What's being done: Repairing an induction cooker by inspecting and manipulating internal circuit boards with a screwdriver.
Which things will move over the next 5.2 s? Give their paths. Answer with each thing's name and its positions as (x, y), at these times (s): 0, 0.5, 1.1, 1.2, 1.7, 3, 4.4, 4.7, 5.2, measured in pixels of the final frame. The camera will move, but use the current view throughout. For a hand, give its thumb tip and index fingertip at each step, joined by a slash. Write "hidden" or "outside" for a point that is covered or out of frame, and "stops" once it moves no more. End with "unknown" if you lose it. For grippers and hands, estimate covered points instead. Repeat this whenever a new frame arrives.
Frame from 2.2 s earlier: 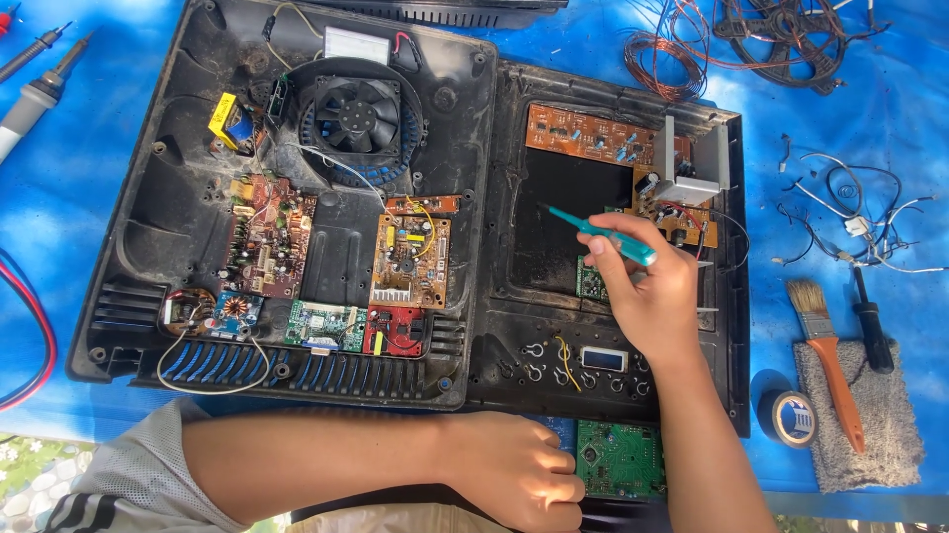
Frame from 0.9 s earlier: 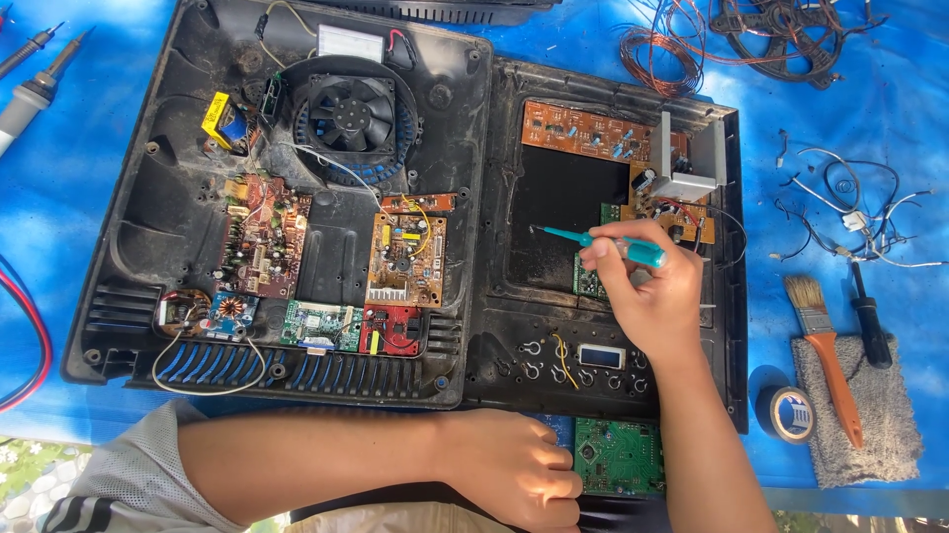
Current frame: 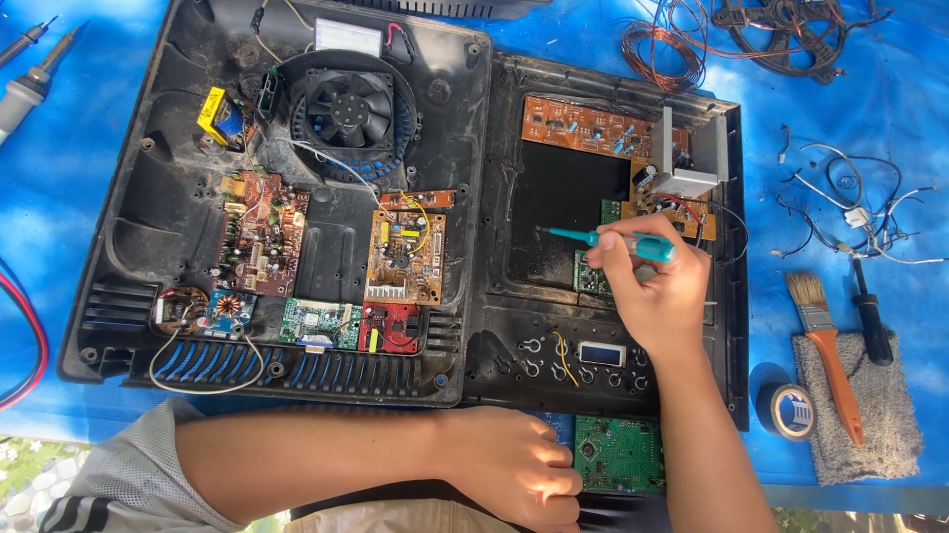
teal screwdriver: (605, 240) (593, 244) (586, 253) (586, 259) (585, 248) (604, 255) (635, 248) (635, 256) (590, 302)
left hand: (584, 520)/(541, 490) (584, 521)/(542, 490) (581, 527)/(546, 491) (581, 528)/(544, 491) (581, 528)/(547, 492) (581, 525)/(544, 490) (571, 484)/(547, 487) (575, 497)/(544, 495) (581, 507)/(542, 485)
right hand: (608, 235)/(605, 237) (595, 242)/(591, 235) (591, 249)/(582, 254) (591, 249)/(582, 256) (590, 247)/(582, 248) (610, 236)/(601, 253) (644, 224)/(630, 261) (646, 236)/(639, 258) (587, 299)/(587, 301)

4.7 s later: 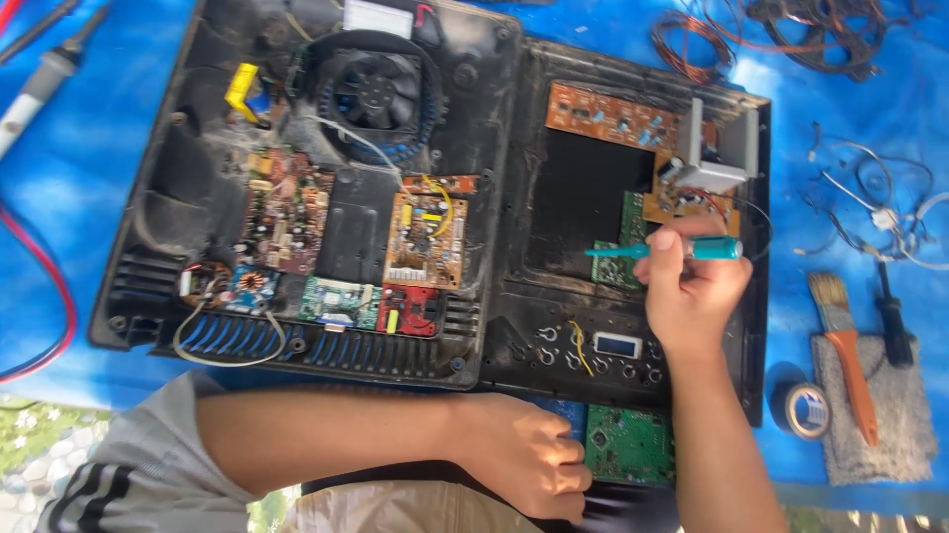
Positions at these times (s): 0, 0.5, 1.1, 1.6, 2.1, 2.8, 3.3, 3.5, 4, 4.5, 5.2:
teal screwdriver: (657, 250) (610, 295) (586, 307) (592, 306) (596, 308) (595, 307) (582, 313) (588, 310) (577, 290) (574, 285) (565, 278)
left hand: (584, 488)/(553, 485) (591, 499)/(551, 475) (587, 473)/(547, 474) (589, 484)/(546, 473) (590, 486)/(544, 471) (575, 459)/(547, 472) (578, 462)/(549, 471) (576, 459)/(549, 471) (580, 468)/(547, 473) (577, 464)/(548, 472) (574, 460)/(550, 471)
right hand: (670, 231)/(660, 253) (608, 291)/(606, 294) (582, 301)/(576, 305) (593, 299)/(587, 307) (592, 300)/(585, 311) (582, 303)/(575, 314) (580, 315)/(573, 314) (577, 310)/(573, 314) (573, 286)/(587, 235) (604, 242)/(593, 209) (585, 246)/(596, 217)

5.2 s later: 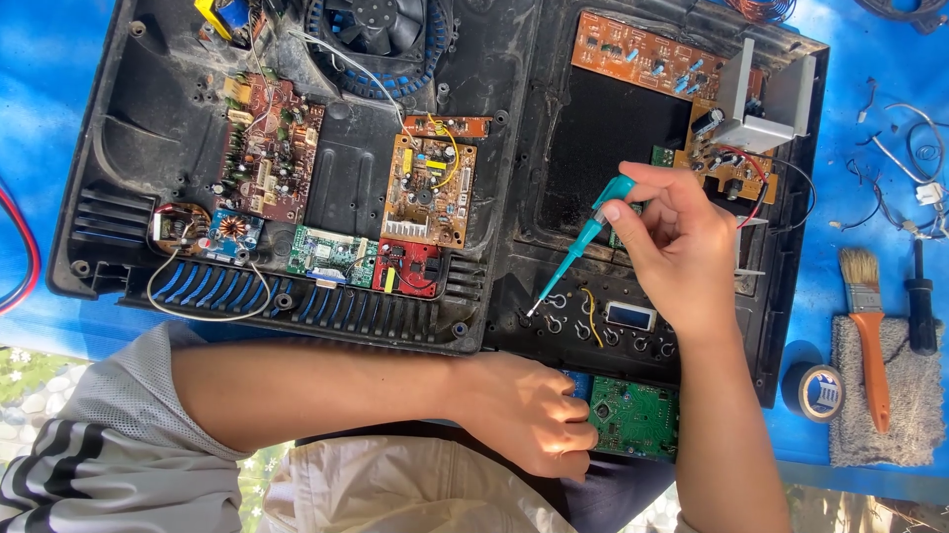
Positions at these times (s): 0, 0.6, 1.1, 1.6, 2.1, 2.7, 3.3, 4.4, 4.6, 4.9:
teal screwdriver: (584, 241) (581, 240) (593, 250) (591, 248) (594, 262) (589, 272) (581, 282) (626, 258) (622, 256) (638, 252)
left hand: (578, 432)/(552, 441) (578, 428)/(553, 441) (586, 444)/(553, 445) (576, 441)/(557, 435) (570, 443)/(554, 432) (570, 444)/(557, 433) (558, 447)/(571, 421) (580, 448)/(555, 433) (594, 450)/(561, 434) (586, 436)/(565, 434)
right hand: (609, 207)/(626, 175) (601, 211)/(617, 177) (618, 207)/(648, 193) (619, 213)/(643, 190) (600, 249)/(586, 237) (601, 257)/(590, 256) (587, 270)/(576, 268) (610, 269)/(612, 250) (613, 255)/(605, 233) (624, 251)/(618, 243)

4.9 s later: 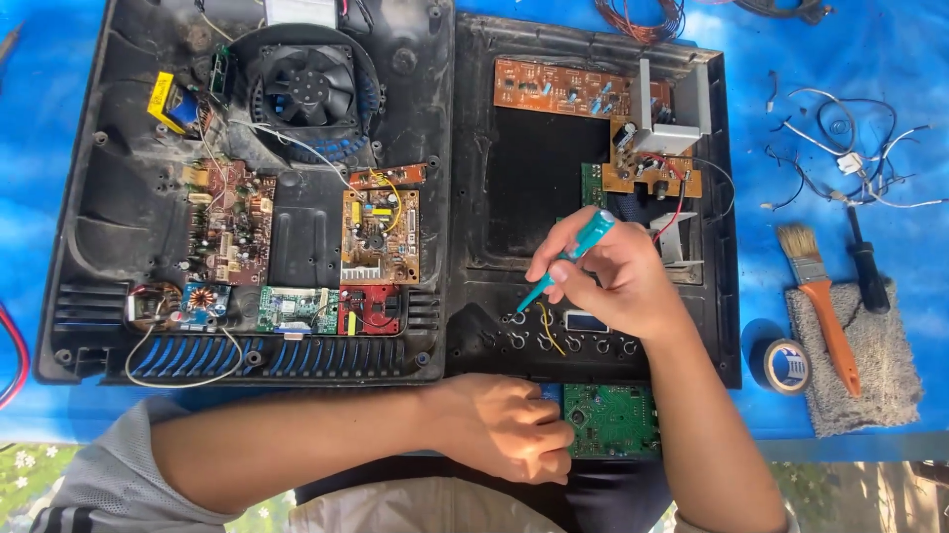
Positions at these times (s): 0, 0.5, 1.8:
teal screwdriver: (562, 266) (562, 279) (617, 249)
left hand: (556, 451)/(536, 452) (571, 479)/(540, 455) (529, 476)/(539, 453)
right hand: (550, 268)/(542, 261) (556, 274)/(555, 271) (626, 209)/(654, 166)

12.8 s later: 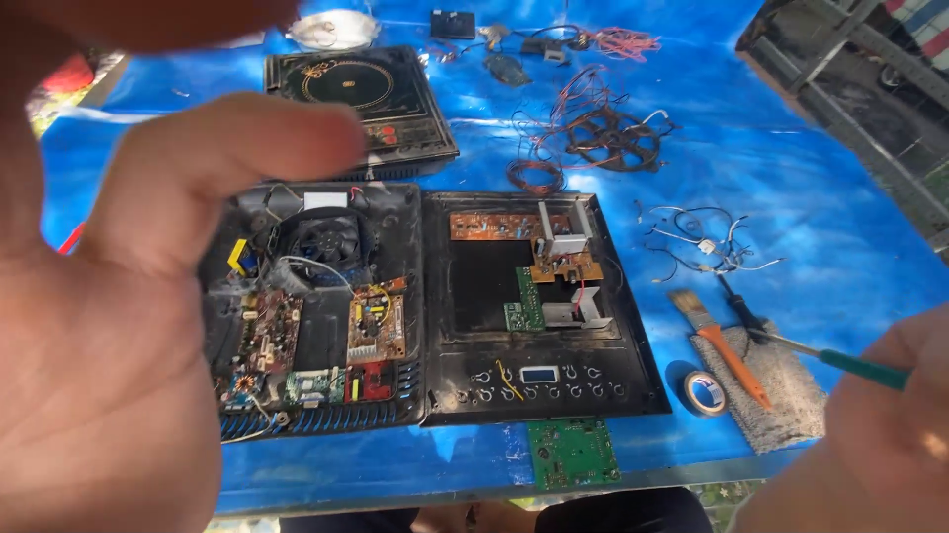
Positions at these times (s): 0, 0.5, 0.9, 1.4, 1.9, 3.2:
teal screwdriver: (830, 357) (808, 340) (791, 327) (733, 283) (497, 235) (460, 252)
left hand: outside/(7, 212) (88, 324)/(108, 260) unknown

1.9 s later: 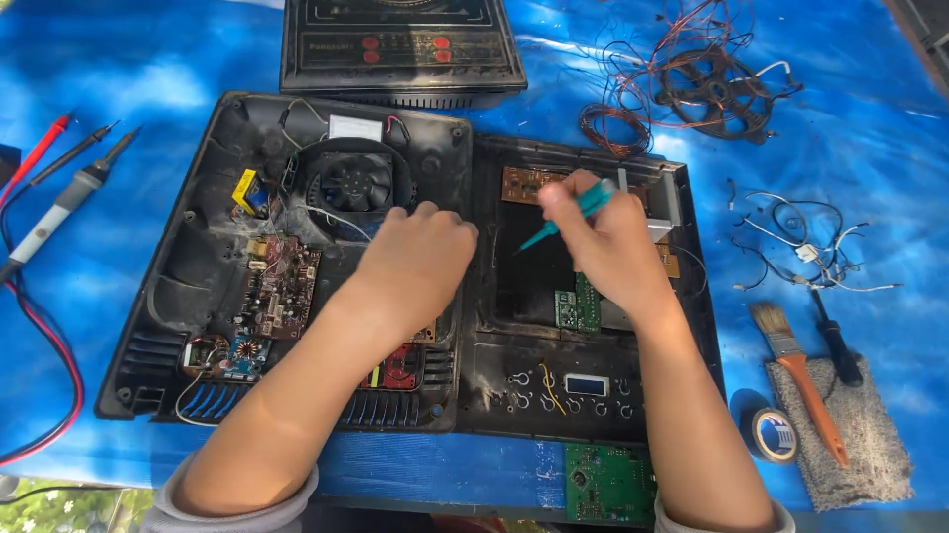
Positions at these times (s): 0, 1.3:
teal screwdriver: (560, 221) (508, 232)
left hand: (434, 267)/(455, 252) (447, 270)/(460, 271)
right hand: (550, 194)/(549, 224) (498, 231)/(498, 218)

